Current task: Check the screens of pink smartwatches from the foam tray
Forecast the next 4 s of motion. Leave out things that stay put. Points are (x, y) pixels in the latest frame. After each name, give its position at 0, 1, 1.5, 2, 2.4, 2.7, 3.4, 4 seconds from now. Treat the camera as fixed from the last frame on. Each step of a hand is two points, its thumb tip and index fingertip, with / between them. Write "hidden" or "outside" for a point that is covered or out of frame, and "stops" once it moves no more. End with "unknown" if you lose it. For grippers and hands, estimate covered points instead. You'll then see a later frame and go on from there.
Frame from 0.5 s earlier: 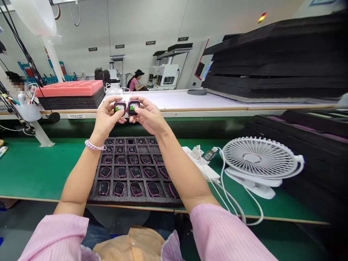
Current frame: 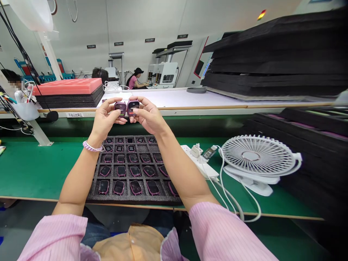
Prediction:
pink smartwatch: (120, 109) (103, 102) (117, 114) (124, 121) (139, 131) (144, 131) (123, 106) (127, 112)
pink smartwatch: (133, 108) (165, 99) (166, 108) (167, 114) (151, 134) (158, 132) (138, 101) (139, 108)
left hand: (123, 112)/(121, 100) (105, 106)/(105, 90) unknown
right hand: (131, 110)/(129, 100) (173, 96)/(162, 87) unknown

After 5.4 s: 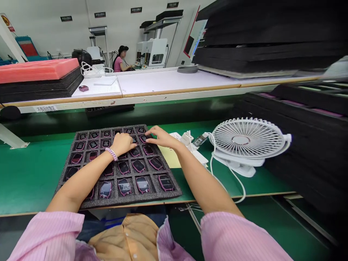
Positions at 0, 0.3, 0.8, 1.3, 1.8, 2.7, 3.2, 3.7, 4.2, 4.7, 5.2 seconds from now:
pink smartwatch: (135, 152) (135, 151) (112, 128) (105, 138) (104, 141) (104, 141) (105, 141) stops
pink smartwatch: (148, 149) (147, 150) (132, 136) (111, 143) (111, 142) (111, 144) (111, 144) (111, 144) (111, 145) (111, 145) (117, 141)
left hand: (137, 146)/(131, 147) (139, 156)/(135, 151) (119, 127)/(115, 128) (108, 142)/(108, 135) (108, 145)/(108, 135) (108, 144)/(108, 136) (109, 144)/(108, 135) (110, 144)/(108, 135) (110, 145)/(108, 133) (109, 145)/(110, 135) (106, 139)/(108, 135)
right hand: (146, 141)/(144, 137) (147, 151)/(150, 151) (129, 134)/(128, 133) (112, 145)/(111, 137) (115, 144)/(112, 137) (116, 146)/(112, 137) (116, 146)/(112, 137) (116, 146)/(112, 138) (116, 147)/(112, 139) (115, 148)/(112, 139) (118, 141)/(117, 136)

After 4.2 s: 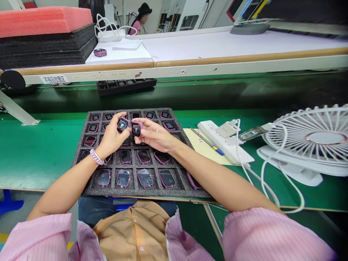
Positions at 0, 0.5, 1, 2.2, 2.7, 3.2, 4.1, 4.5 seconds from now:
left hand: (128, 129)/(127, 115) (127, 129)/(128, 117) (124, 121)/(126, 117) (127, 128)/(125, 119) stops

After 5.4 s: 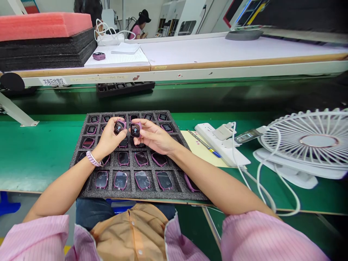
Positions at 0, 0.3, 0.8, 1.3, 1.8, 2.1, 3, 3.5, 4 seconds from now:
pink smartwatch: (119, 127) (119, 127) (125, 128) (126, 130) (118, 128) stops

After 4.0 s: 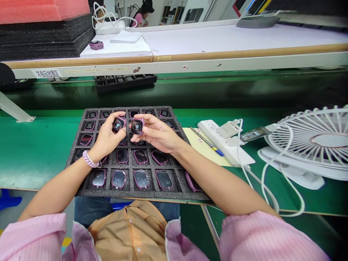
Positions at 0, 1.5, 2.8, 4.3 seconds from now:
pink smartwatch: (119, 124) (119, 125) (126, 127) (129, 128)
left hand: (123, 128)/(124, 114) (125, 128)/(124, 114) (127, 130)/(125, 120) (129, 129)/(128, 121)

